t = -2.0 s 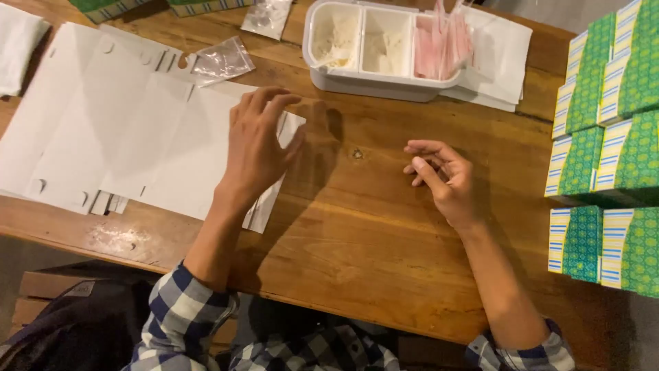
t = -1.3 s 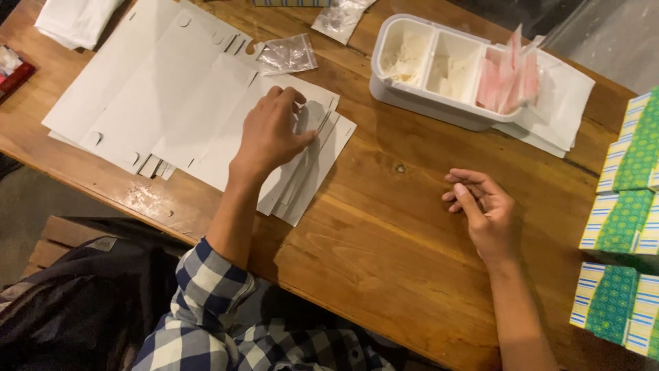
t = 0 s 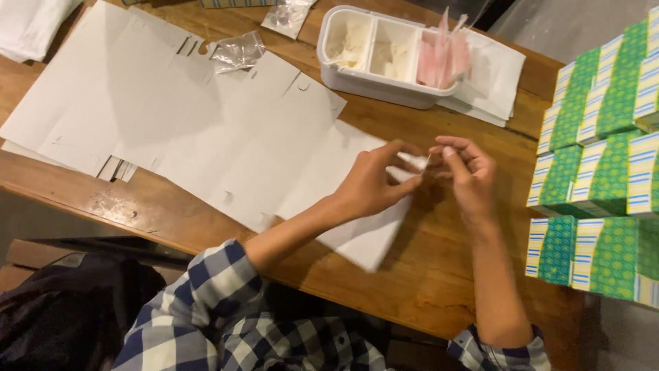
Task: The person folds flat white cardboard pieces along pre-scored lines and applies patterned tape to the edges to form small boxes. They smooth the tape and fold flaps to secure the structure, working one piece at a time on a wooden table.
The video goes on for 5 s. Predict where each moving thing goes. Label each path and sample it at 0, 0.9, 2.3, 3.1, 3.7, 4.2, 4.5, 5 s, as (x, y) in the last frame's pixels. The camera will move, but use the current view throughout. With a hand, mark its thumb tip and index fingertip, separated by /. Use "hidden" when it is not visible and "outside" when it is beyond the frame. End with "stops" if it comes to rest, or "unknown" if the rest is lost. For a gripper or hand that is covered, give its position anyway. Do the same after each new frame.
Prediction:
flat cardboard box blank, white with a green patterned side: (299, 173) (339, 169) (376, 179) (378, 179) (378, 178) (379, 176) (378, 177) (381, 190)
left hand: (419, 179)/(421, 151) (375, 197)/(377, 126) (371, 203)/(364, 133) (376, 206)/(373, 134) (372, 173)/(359, 108) (390, 222)/(405, 162) (373, 177)/(367, 116) (369, 182)/(374, 127)
right hand: (447, 148)/(440, 140) (386, 178)/(396, 142) (432, 169)/(463, 155) (391, 178)/(411, 148) (417, 169)/(444, 145) (416, 170)/(443, 145) (417, 170)/(444, 145) (339, 197)/(369, 158)

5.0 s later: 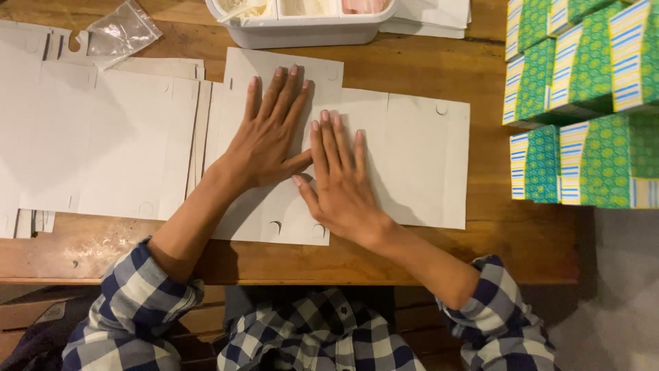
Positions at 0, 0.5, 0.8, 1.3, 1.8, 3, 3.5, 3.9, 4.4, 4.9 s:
flat cardboard box blank, white with a green patterned side: (338, 156) (339, 154) (340, 156) (340, 157) (337, 158) (339, 159) (341, 156) (344, 172) (347, 179) (365, 185)
left hand: (322, 150)/(309, 83) (325, 151)/(309, 81) (328, 153)/(310, 82) (353, 217)/(339, 156) (292, 202)/(261, 147) (290, 203)/(262, 152) (263, 191)/(245, 151) (303, 240)/(292, 193) (273, 238)/(220, 198) (299, 273)/(238, 211)
right hand: (294, 176)/(313, 124) (369, 177)/(387, 134) (420, 176)/(441, 139) (420, 177)/(438, 142) (385, 179)/(403, 142) (437, 197)/(458, 162) (439, 199)/(474, 172) (440, 202)/(478, 171) (460, 210)/(471, 179) (485, 213)/(498, 183)

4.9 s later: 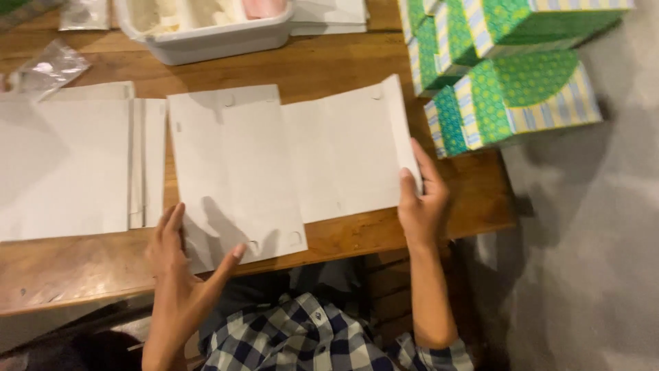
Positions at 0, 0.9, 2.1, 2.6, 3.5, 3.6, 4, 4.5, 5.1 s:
flat cardboard box blank, white with a green patterned side: (293, 163) (302, 156) (302, 158) (303, 159) (292, 162) (279, 165) (252, 179) (251, 195) (251, 190)
left hand: (243, 253)/(179, 207) (198, 204)/(181, 165) (217, 144)/(176, 80) (216, 148)/(184, 81) (172, 110)/(135, 90) (151, 105)/(118, 89) (125, 104)/(124, 114) (209, 186)/(215, 169) (267, 233)/(233, 177)
right hand: (408, 171)/(414, 143) (412, 169)/(422, 145) (409, 169)/(420, 144) (411, 169)/(421, 145) (405, 172)/(413, 146) (393, 178)/(405, 150) (374, 190)/(381, 165) (367, 184)/(372, 169) (369, 180)/(370, 178)

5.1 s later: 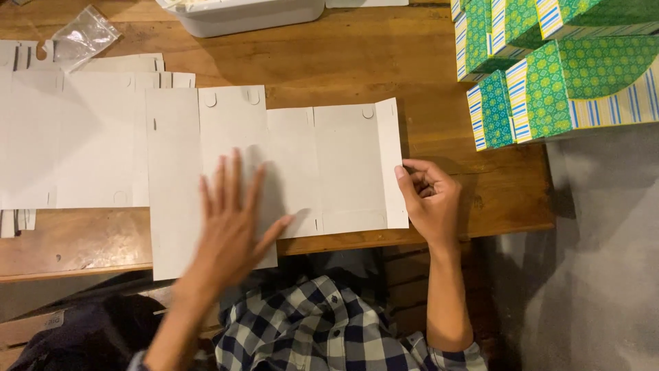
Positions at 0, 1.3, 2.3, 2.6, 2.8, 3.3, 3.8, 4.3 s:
left hand: (289, 218)/(258, 159) (368, 239)/(355, 165) (372, 212)/(371, 132) stops
right hand: (398, 170)/(399, 167) (380, 187)/(371, 169) (378, 184)/(375, 166) (376, 188)/(395, 150) (382, 203)/(405, 165) (379, 220)/(390, 180) (370, 232)/(375, 193) (367, 212)/(373, 171)

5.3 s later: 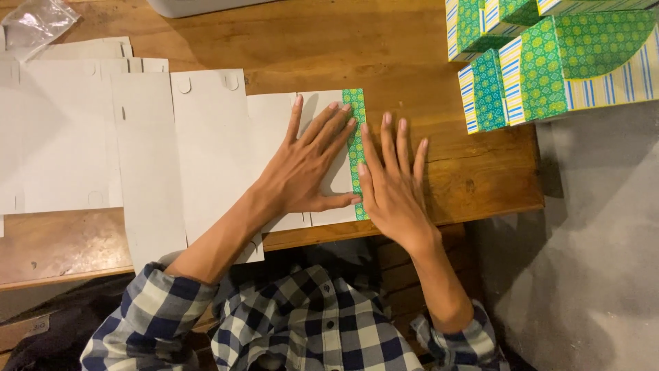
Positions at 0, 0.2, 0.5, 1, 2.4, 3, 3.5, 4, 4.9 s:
left hand: (364, 203)/(359, 120) (364, 205)/(360, 134) (369, 203)/(353, 146) stops
right hand: (361, 167)/(364, 125) (364, 202)/(363, 161) (369, 230)/(369, 194) (368, 198)/(365, 161) (370, 205)/(365, 172) (370, 207)/(364, 174) (365, 165)/(359, 136) (368, 144)/(358, 110) (370, 195)/(365, 160)

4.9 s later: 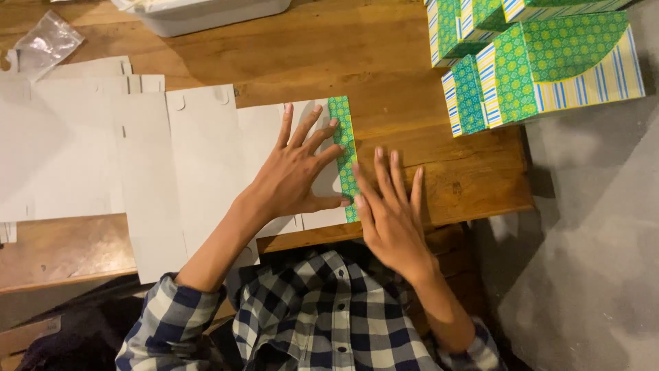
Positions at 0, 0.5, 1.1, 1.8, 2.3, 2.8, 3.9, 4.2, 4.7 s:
flat cardboard box blank, white with a green patterned side: (248, 173) (250, 174) (252, 189) (264, 205) (267, 183) (268, 178) stops
left hand: (349, 204)/(343, 152) (277, 288)/(251, 205) (152, 277)/(158, 259) unknown
right hand: (356, 197)/(352, 163) (376, 162)/(333, 138) (405, 169)/(375, 164) (437, 183)/(436, 180) (387, 154)/(381, 149) (397, 150)/(388, 143) (390, 182)/(382, 164) (388, 217)/(384, 187) (377, 240)/(380, 202)

